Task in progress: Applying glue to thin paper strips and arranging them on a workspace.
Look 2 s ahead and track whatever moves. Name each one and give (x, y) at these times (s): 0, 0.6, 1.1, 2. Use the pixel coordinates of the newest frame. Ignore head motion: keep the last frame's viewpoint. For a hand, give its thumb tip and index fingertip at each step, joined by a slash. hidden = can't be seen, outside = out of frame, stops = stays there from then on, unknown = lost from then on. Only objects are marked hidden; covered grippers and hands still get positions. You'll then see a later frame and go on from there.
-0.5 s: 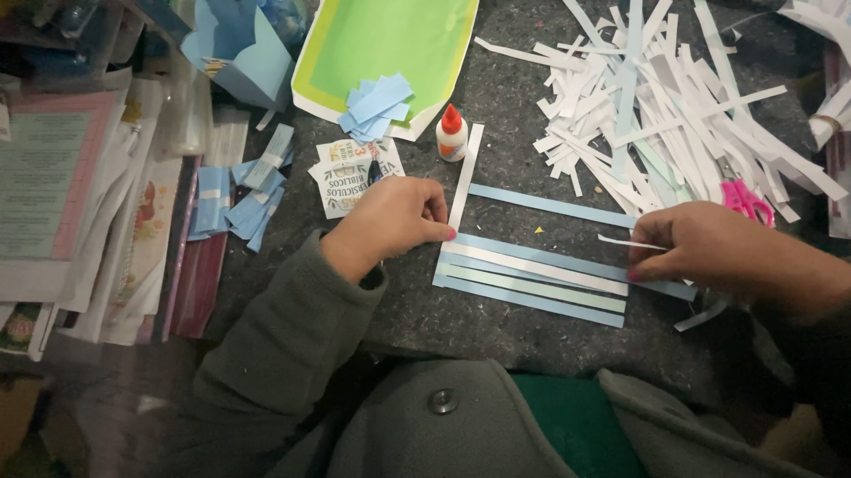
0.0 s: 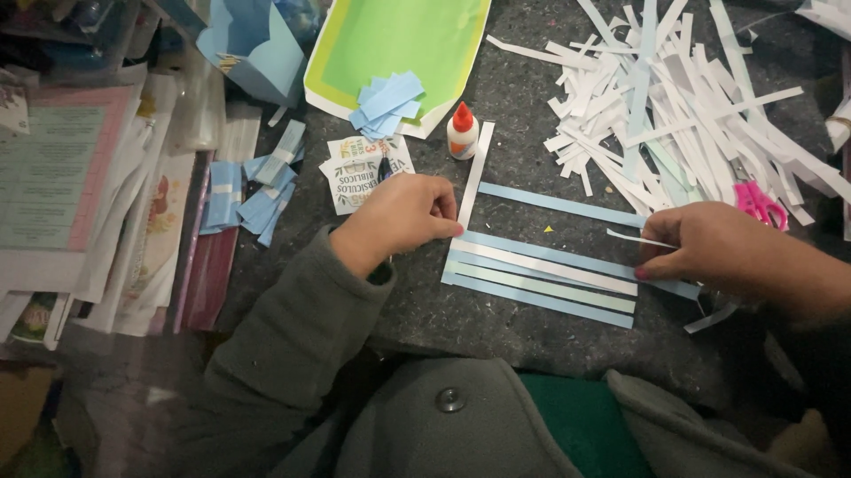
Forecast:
thin pale paper strip: (649, 242) (658, 237) (603, 189) (497, 216)
left hand: (458, 231)/(445, 224) (463, 233)/(444, 221) (461, 200)/(451, 216) (472, 208)/(472, 212)
right hand: (637, 279)/(651, 270) (642, 270)/(662, 259) (602, 211)/(611, 207) (510, 224)/(516, 234)

